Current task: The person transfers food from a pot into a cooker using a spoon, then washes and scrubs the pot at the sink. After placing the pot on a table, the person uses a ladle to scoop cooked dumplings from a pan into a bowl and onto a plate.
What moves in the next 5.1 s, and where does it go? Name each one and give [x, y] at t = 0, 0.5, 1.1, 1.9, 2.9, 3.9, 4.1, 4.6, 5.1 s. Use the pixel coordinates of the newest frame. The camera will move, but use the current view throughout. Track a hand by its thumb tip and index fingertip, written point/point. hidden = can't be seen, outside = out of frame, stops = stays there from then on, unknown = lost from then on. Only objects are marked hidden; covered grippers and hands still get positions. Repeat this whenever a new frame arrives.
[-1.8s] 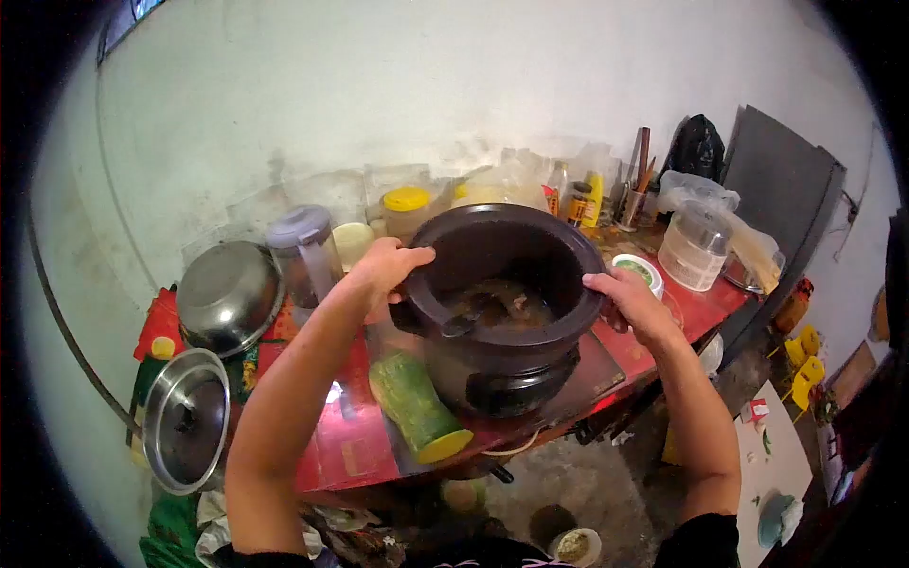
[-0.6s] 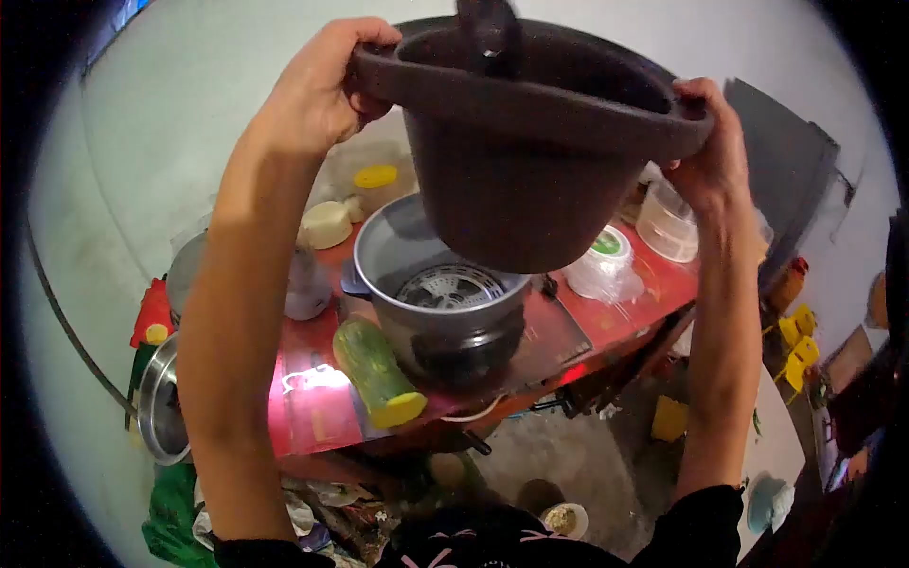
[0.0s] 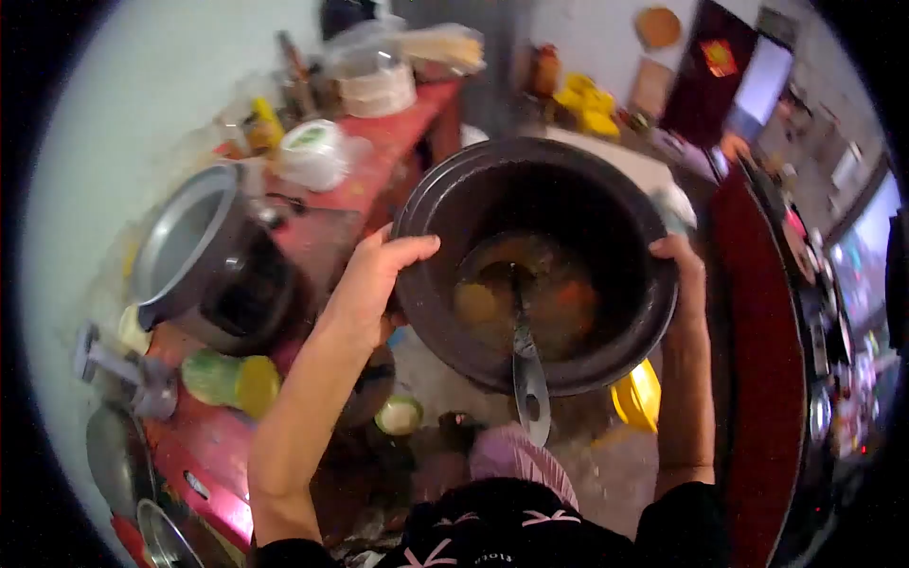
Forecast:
dark brown ceramic pot: [533, 266] [728, 437] [805, 473] [843, 455] hidden hidden hidden hidden hidden
steel ladle: [521, 334] [674, 500] [776, 485] [825, 469] hidden hidden hidden hidden hidden
left hand: [432, 238]/[438, 226] [724, 414]/[720, 400] [814, 442]/[814, 439] [850, 433]/[850, 432] unknown
right hand: [663, 237]/[641, 237] [750, 458]/[747, 455] [797, 508]/[798, 502] [831, 488]/[831, 488] unknown

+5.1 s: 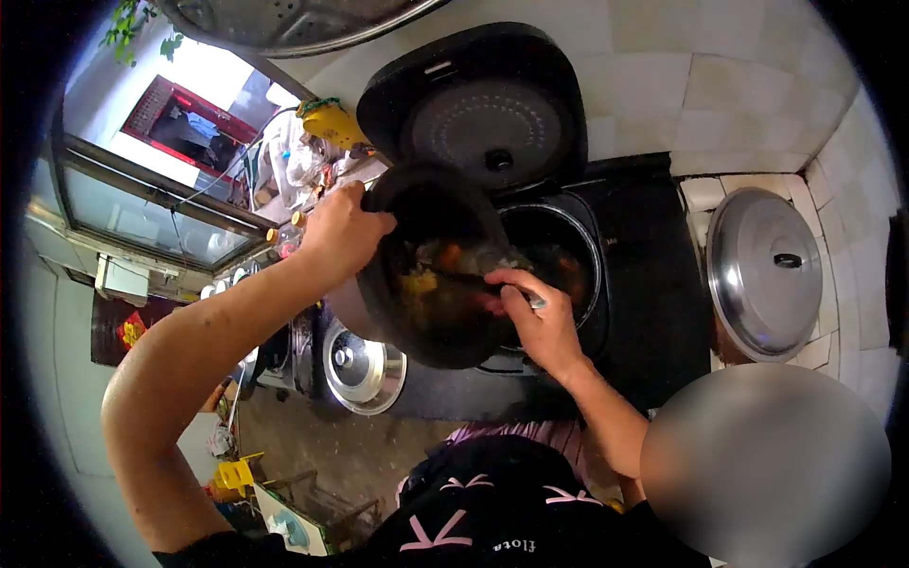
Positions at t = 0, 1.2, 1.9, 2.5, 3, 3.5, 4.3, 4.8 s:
steel ladle: [472, 281] [476, 284] [551, 306] [510, 294] [491, 311] [532, 277] [574, 303] [516, 301]
left hand: [385, 220]/[366, 209] [400, 212]/[385, 202] [404, 210]/[395, 196] [407, 212]/[398, 191] [403, 216]/[388, 197] [401, 211]/[384, 198] [412, 209]/[399, 192] [419, 207]/[404, 193]
right hand: [508, 289]/[493, 280] [515, 285]/[494, 275] [603, 319]/[585, 306] [554, 297]/[536, 288] [529, 313]/[509, 305] [592, 299]/[574, 286] [641, 323]/[624, 311] [557, 306]/[541, 297]

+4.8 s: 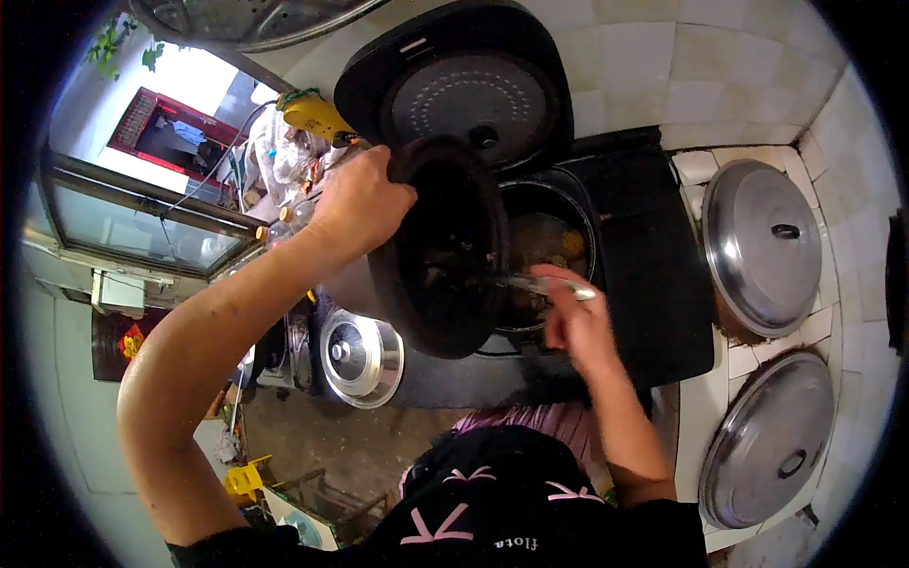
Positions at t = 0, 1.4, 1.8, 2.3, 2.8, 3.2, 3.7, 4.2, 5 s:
dark brown ceramic pot: [426, 248] [406, 256] [390, 265] [349, 338] [382, 368] [390, 366] stops
steel ladle: [508, 280] [573, 291] [589, 285] [583, 271] [580, 301] [517, 299] [422, 362] [400, 364] [404, 363]
left hand: [401, 188]/[386, 175] [367, 206]/[348, 195] [337, 231]/[336, 220] [288, 368]/[293, 342] [346, 407]/[342, 392] [364, 407]/[358, 392] [370, 400]/[366, 385] [372, 393]/[369, 379] [366, 389]/[369, 377]
right hand: [552, 282]/[535, 274] [651, 305]/[633, 297] [670, 314]/[657, 301] [673, 321]/[662, 300] [654, 327]/[645, 310] [565, 304]/[559, 295] [457, 372]/[456, 362] [415, 365]/[414, 358] [429, 380]/[429, 372]

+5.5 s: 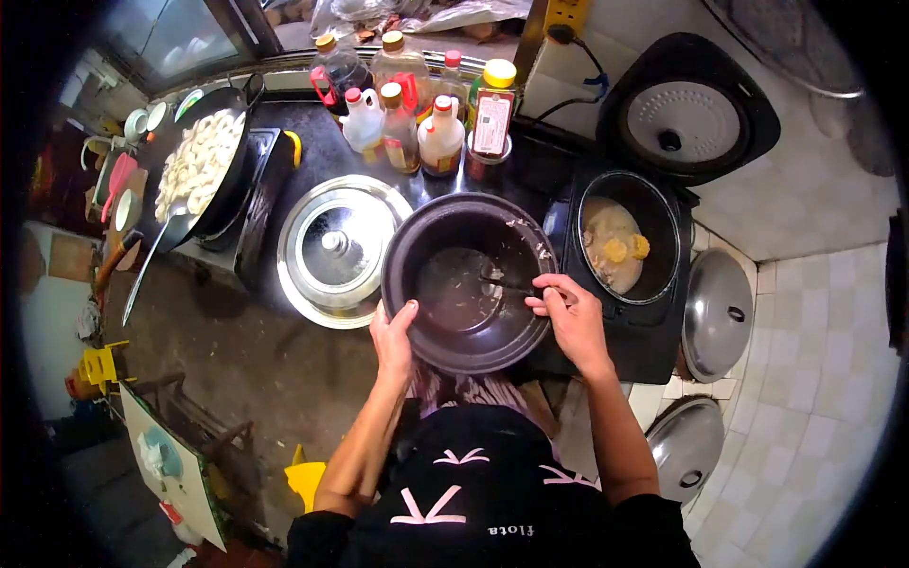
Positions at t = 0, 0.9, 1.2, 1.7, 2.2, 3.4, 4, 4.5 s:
dark brown ceramic pot: [470, 284] [500, 273] [598, 237] [547, 248] [466, 287] [460, 299] [462, 299] [455, 303]
steel ladle: [523, 290] [571, 305] [699, 290] [718, 292] [611, 319] [488, 315] [486, 315] [476, 323]
black hinged cooker lid: [686, 111] [686, 111] [686, 111] [686, 111] [686, 111] [678, 114] [633, 230] [633, 230]
left hand: [411, 302]/[407, 288] [417, 300]/[412, 248] [533, 232]/[515, 179] [477, 252]/[456, 207] [408, 322]/[401, 294] [418, 350]/[408, 332] [417, 348]/[414, 334] [406, 317]/[402, 310]
right hand: [550, 288]/[538, 284] [620, 302]/[602, 296] [760, 313]/[745, 299] [753, 324]/[743, 313] [659, 358]/[650, 350] [765, 89]/[761, 94] [650, 323]/[653, 309] [543, 338]/[541, 331]

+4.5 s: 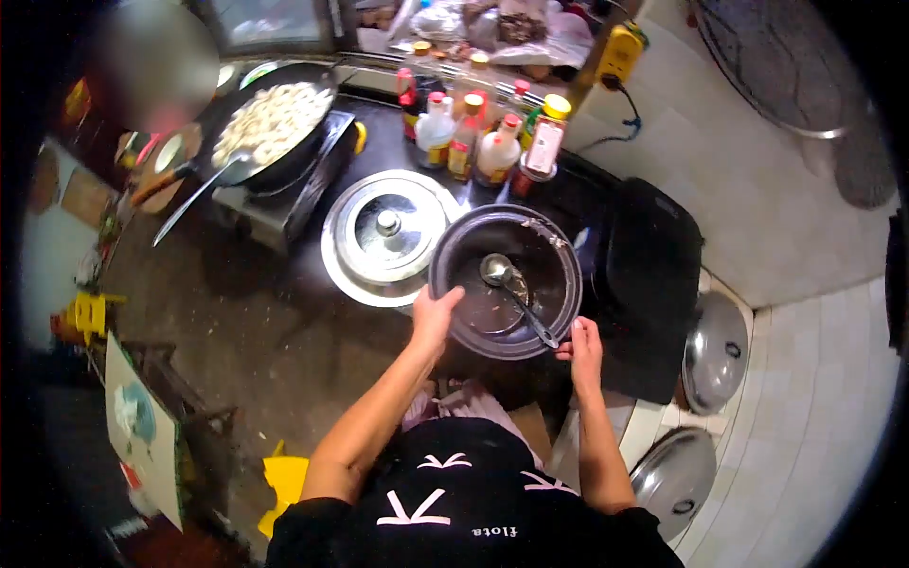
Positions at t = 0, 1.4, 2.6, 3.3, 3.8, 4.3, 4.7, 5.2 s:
dark brown ceramic pot: [504, 283] [144, 429] [89, 198] [109, 143] [113, 132] stops
steel ladle: [520, 302] [145, 429] [89, 200] [107, 147] [110, 136] [112, 137] [109, 134] [118, 134]
pink plastic water scoop: [167, 125] [167, 125] [167, 125] [145, 111] [138, 111] [159, 119] stops
left hand: [459, 288]/[453, 285] [149, 471]/[144, 459] [79, 216]/[82, 211] [100, 153]/[104, 149] [106, 140]/[111, 135] stops
right hand: [575, 324]/[571, 322] [159, 401]/[162, 393] [127, 166]/[132, 161] [120, 139]/[124, 138] [115, 139]/[119, 138] [140, 142]/[142, 145] [117, 135]/[122, 132] [119, 141]/[121, 137]

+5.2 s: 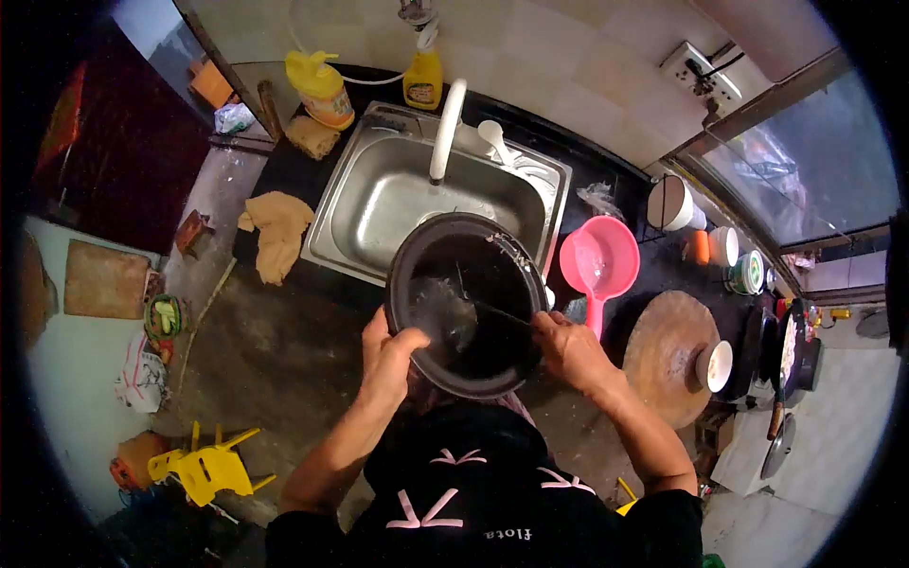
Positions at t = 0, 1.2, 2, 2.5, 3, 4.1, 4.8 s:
dark brown ceramic pot: [466, 305] [461, 309] [448, 303] stops
steel ladle: [496, 310] [595, 284] stops
left hand: [420, 335]/[421, 305] [417, 344]/[417, 314] [401, 338]/[400, 307] [407, 349]/[403, 321] [408, 348]/[406, 321] [399, 340]/[403, 310] [397, 343]/[401, 312]
right hand: [542, 343]/[542, 329] [451, 303]/[438, 292] [512, 334]/[495, 315] [420, 321]/[398, 292] [442, 372]/[436, 367] [457, 308]/[446, 276] [450, 306]/[444, 292]

